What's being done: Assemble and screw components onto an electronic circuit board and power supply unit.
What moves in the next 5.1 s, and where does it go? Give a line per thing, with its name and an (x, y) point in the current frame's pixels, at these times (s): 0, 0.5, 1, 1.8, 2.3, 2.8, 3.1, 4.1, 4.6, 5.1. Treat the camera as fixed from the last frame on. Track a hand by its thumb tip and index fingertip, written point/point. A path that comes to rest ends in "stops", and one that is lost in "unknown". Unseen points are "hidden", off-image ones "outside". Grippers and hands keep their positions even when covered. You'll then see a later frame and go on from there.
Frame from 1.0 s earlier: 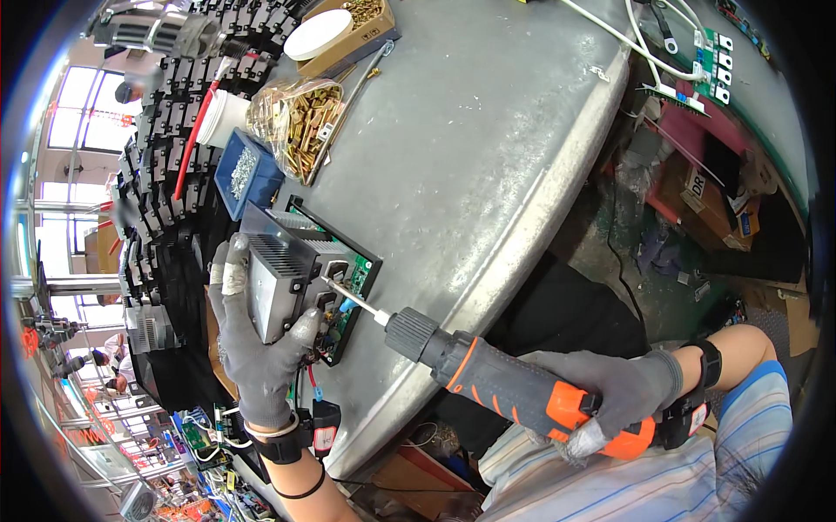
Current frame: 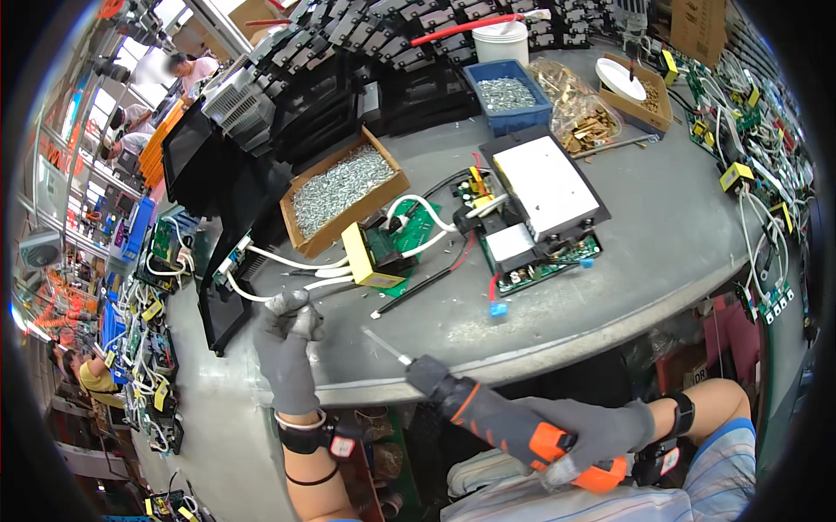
orange and gray electric screwdriver: (503, 420) (541, 385) (550, 429) (560, 429) (590, 442) (616, 388) (617, 386) (647, 369) (544, 389) (550, 406)
small silver screw: hidden hidden (421, 306) (432, 316) (465, 279) (568, 227) (571, 230) hidden hidden hidden
left hand: (315, 314)/(309, 298) (325, 325)/(321, 298) (402, 289)/(417, 272) (422, 297)/(430, 308) (539, 300)/(475, 233) (558, 261)/(535, 146) (557, 257)/(537, 145) (567, 266)/(540, 139) (388, 294)/(389, 285) (403, 283)/(419, 271)
right hand: (550, 478)/(501, 429) (563, 439)/(528, 406) (593, 492)/(545, 440) (599, 488)/(553, 423) (619, 507)/(584, 423) (634, 453)/(602, 384) (636, 451)/(600, 384) (672, 436)/(638, 398) (560, 432)/(527, 407) (580, 444)/(540, 433)

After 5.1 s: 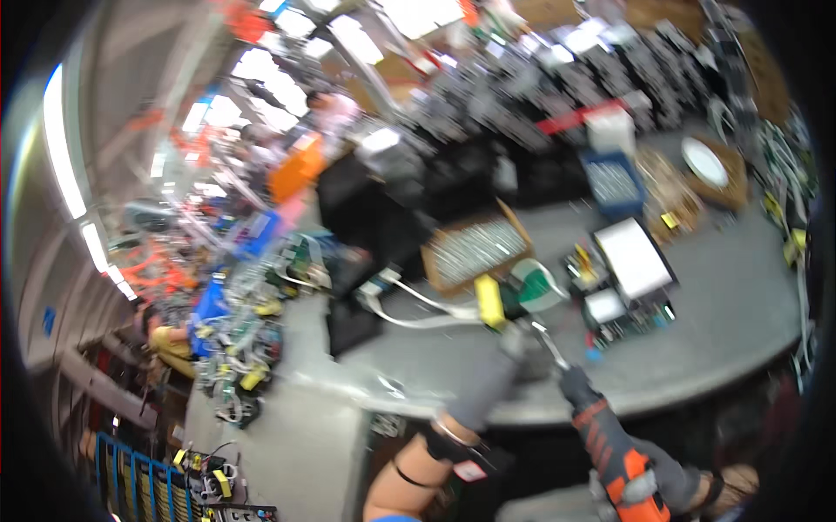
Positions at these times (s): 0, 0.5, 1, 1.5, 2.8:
orange and gray electric screwdriver: (607, 441) (614, 459) (621, 458) (649, 459) (649, 442)
small silver screw: hidden (508, 341) (500, 341) (614, 319) (615, 312)
left hand: (519, 330)/(531, 325) (524, 324)/(533, 307) (524, 323)/(533, 302) (614, 326)/(589, 245) (603, 329)/(573, 259)
right hand: (623, 474)/(594, 466) (632, 513)/(602, 473) (657, 501)/(601, 476) (654, 519)/(634, 465) (655, 502)/(633, 463)

